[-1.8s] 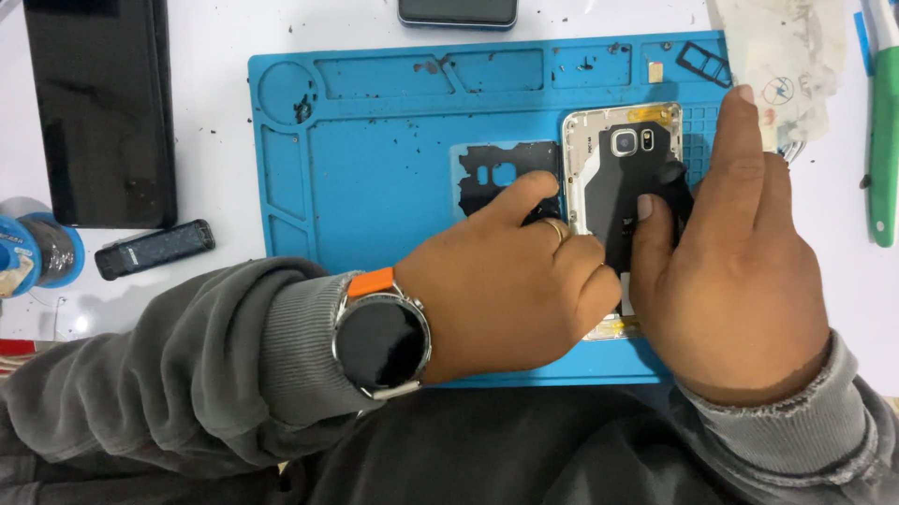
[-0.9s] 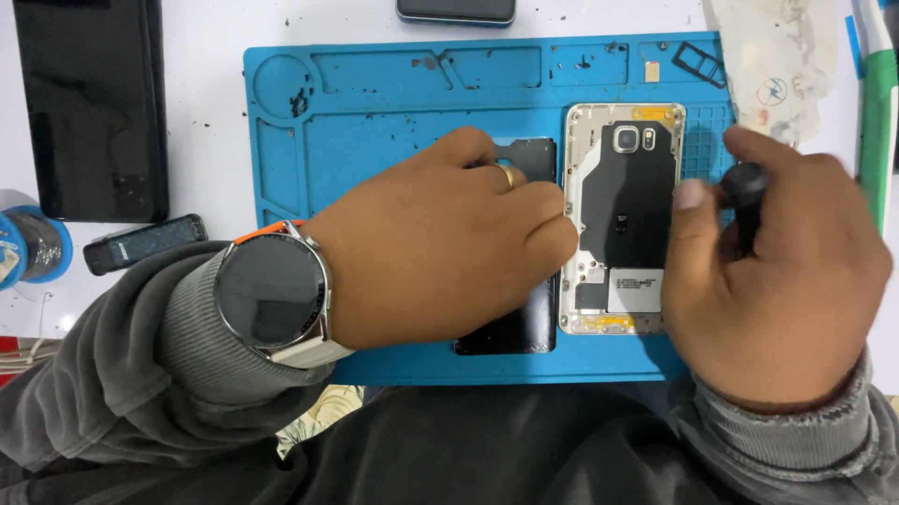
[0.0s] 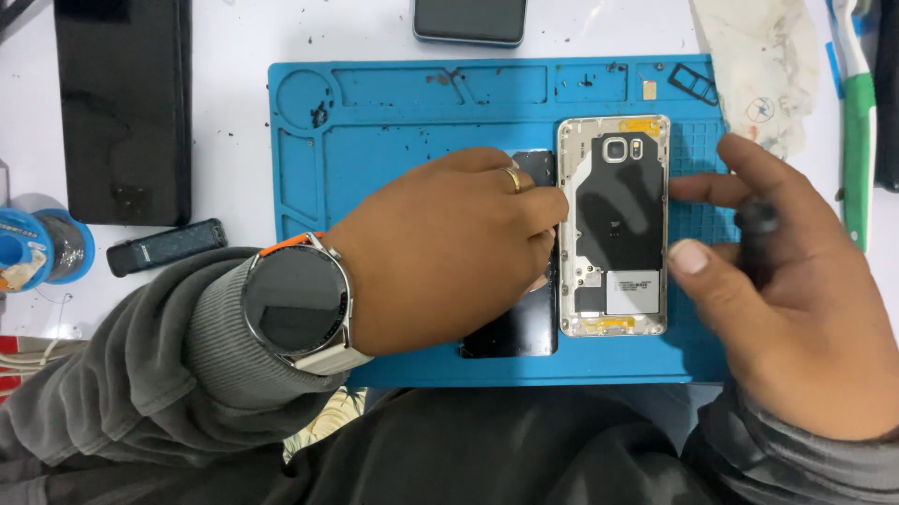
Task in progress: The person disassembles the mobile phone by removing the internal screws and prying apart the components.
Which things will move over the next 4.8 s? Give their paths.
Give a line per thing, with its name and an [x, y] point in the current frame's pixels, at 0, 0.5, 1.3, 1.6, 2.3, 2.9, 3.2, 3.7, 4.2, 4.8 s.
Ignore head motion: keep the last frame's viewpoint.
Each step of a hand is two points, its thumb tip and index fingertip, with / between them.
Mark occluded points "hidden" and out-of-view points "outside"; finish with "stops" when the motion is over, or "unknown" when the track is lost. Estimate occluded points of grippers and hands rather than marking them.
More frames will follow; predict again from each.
opened phone body with silver frame: [612, 226] [626, 230] [652, 277] [598, 259] stops
black and yellow screwdriver: [756, 245] [753, 262] [668, 172] [581, 155] [728, 173] [855, 189] [711, 205] [663, 242] [648, 267] [649, 209]
left hand: [514, 246]/[486, 275] [536, 267]/[499, 271] [477, 227]/[479, 255] [477, 235]/[499, 254] [492, 234]/[498, 251] [498, 236]/[497, 252] [503, 220]/[489, 254] [474, 184]/[488, 207] [512, 125]/[455, 159] [420, 2]/[454, 64]
right hand: [688, 254]/[727, 146] [643, 281]/[672, 161] [654, 236]/[624, 239] [595, 224]/[593, 154] [673, 232]/[682, 165] [824, 114]/[804, 111] [666, 225]/[640, 219] [652, 290]/[623, 213] [611, 271]/[574, 199] [630, 237]/[650, 188]

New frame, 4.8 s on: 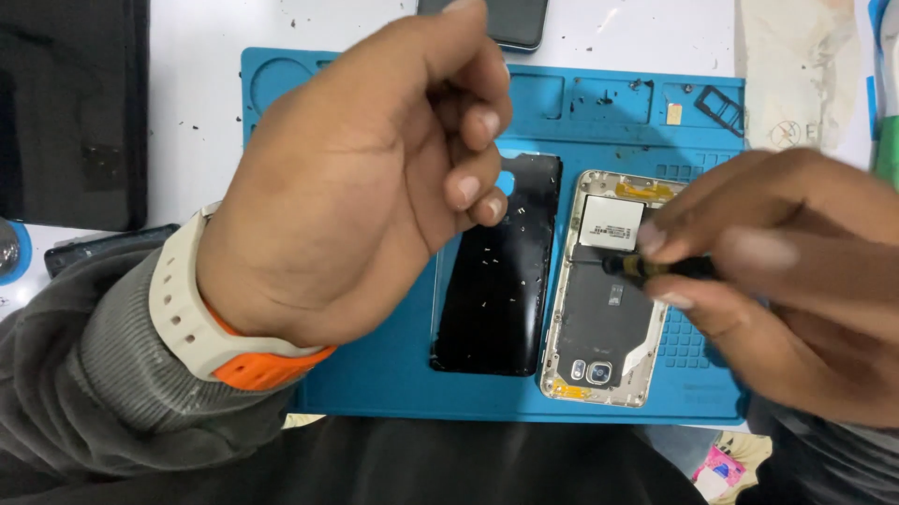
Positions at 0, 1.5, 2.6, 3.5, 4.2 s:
black and yellow screwdriver: [691, 268] [715, 261] [564, 271] [567, 249] [551, 266]
left hand: [466, 23]/[497, 96] [457, 15]/[473, 70] [454, 3]/[476, 78] [464, 14]/[485, 84] [474, 29]/[488, 102]
right hand: [662, 290]/[699, 251] [710, 284]/[809, 150] [584, 280]/[592, 261] [605, 278]/[608, 258] [574, 291]/[591, 277]

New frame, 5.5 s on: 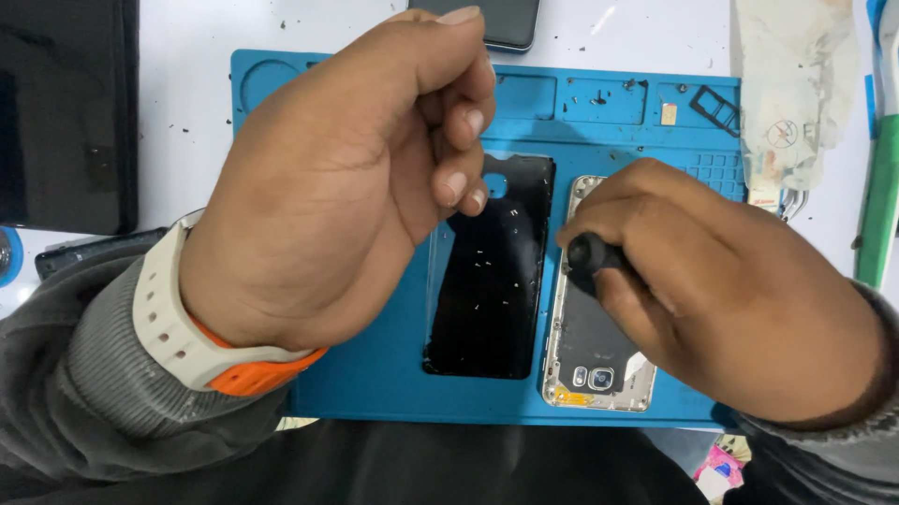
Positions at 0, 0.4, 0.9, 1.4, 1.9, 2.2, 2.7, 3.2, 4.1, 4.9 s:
black and yellow screwdriver: [593, 258] [606, 248] [603, 276] [588, 295] [840, 212] [748, 206] [735, 213] [671, 241] [664, 232] [652, 236]
left hand: [458, 31]/[469, 109] [458, 37]/[464, 113] [459, 43]/[464, 109] [458, 32]/[469, 104] [458, 42]/[469, 110] [458, 37]/[469, 106] [455, 33]/[472, 105] [454, 32]/[471, 108] [466, 32]/[477, 101] outside/[458, 93]
right hand: [608, 264]/[573, 242] [615, 246]/[588, 251] [628, 284]/[571, 251] [598, 263]/[555, 250] [866, 186]/[789, 161] [710, 235]/[818, 66] [684, 245]/[782, 110] [659, 260]/[648, 210] [641, 264]/[677, 212] [659, 293]/[680, 240]

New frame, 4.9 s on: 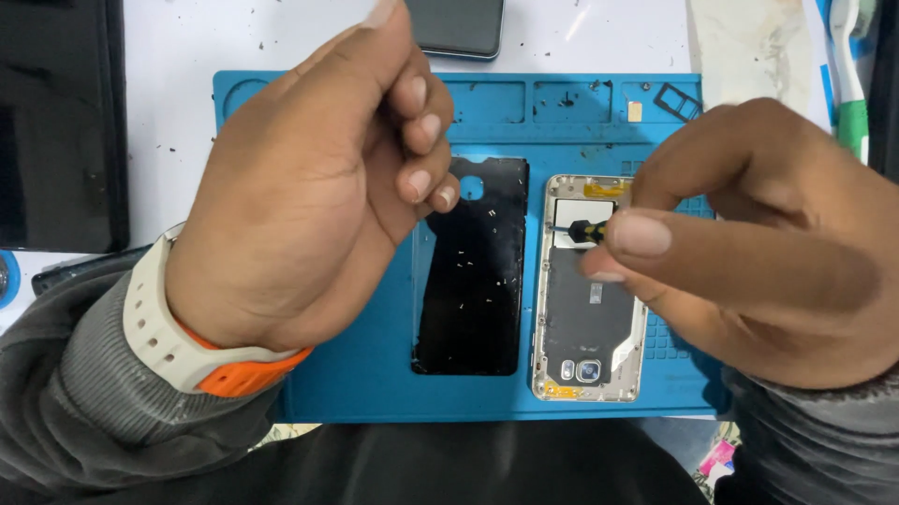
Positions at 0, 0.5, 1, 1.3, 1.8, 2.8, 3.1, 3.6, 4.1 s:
black and yellow screwdriver: [607, 231] [672, 206] [646, 220] [640, 225] [623, 241] [633, 230] [621, 230] [678, 224] [623, 235]
left hand: [391, 14]/[407, 107] [378, 30]/[432, 42] [440, 198]/[442, 211] [457, 216]/[439, 228] [429, 162]/[470, 151] [463, 221]/[427, 214] [453, 198]/[430, 205] [429, 163]/[457, 143] [456, 167]/[472, 150]
right hand: [623, 286]/[625, 234] [672, 240]/[705, 106] [628, 267]/[668, 167] [624, 266]/[665, 173] [640, 304]/[590, 213] [644, 282]/[666, 182] [635, 271]/[640, 213] [678, 276]/[713, 132] [629, 287]/[659, 222]

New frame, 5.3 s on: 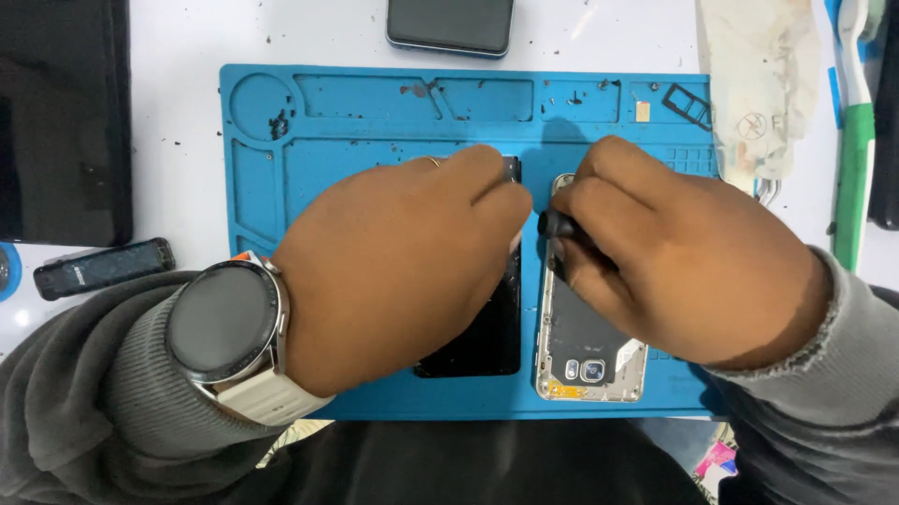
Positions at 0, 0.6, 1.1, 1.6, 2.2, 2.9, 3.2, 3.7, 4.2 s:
black and yellow screwdriver: [562, 226] [536, 220] [582, 210] [564, 231] [778, 138] [677, 185] [676, 185] [661, 188] [691, 172]
left hand: [487, 233]/[472, 249] [497, 251]/[479, 221] [485, 249]/[482, 232] [462, 213]/[471, 219] [464, 238]/[460, 250] [458, 254]/[447, 259] [471, 238]/[454, 240] [506, 266]/[523, 226] [506, 272]/[533, 226]
right hand: [571, 252]/[573, 222] [564, 239]/[587, 224] [586, 241]/[587, 220] [577, 238]/[557, 210] [733, 166]/[731, 49] [621, 232]/[670, 142] [652, 229]/[675, 107] [603, 255]/[616, 150] [652, 199]/[691, 90]

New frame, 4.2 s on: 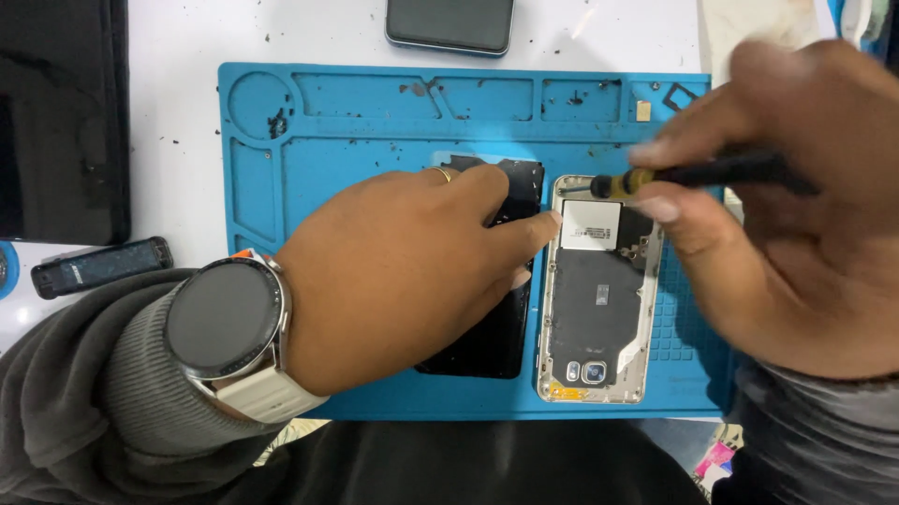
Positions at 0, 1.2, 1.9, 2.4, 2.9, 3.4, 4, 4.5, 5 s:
black and yellow screwdriver: [695, 175] [700, 174] [744, 98] [737, 93] [737, 95] [669, 188] [584, 194] [549, 207] [543, 199]
left hand: [509, 274]/[536, 228] [513, 273]/[541, 227] [510, 274]/[532, 230] [512, 275]/[530, 231] [512, 276]/[534, 232] [515, 277]/[535, 230] [512, 270]/[527, 234] [512, 264]/[487, 261] [515, 268]/[497, 262]
right hand: [656, 202]/[695, 94] [654, 234]/[792, 26] [726, 88]/[716, 67] [715, 88]/[726, 55] [707, 85]/[705, 71] [639, 214]/[674, 152] [586, 210]/[579, 182] [564, 224]/[575, 200] [558, 225]/[590, 198]

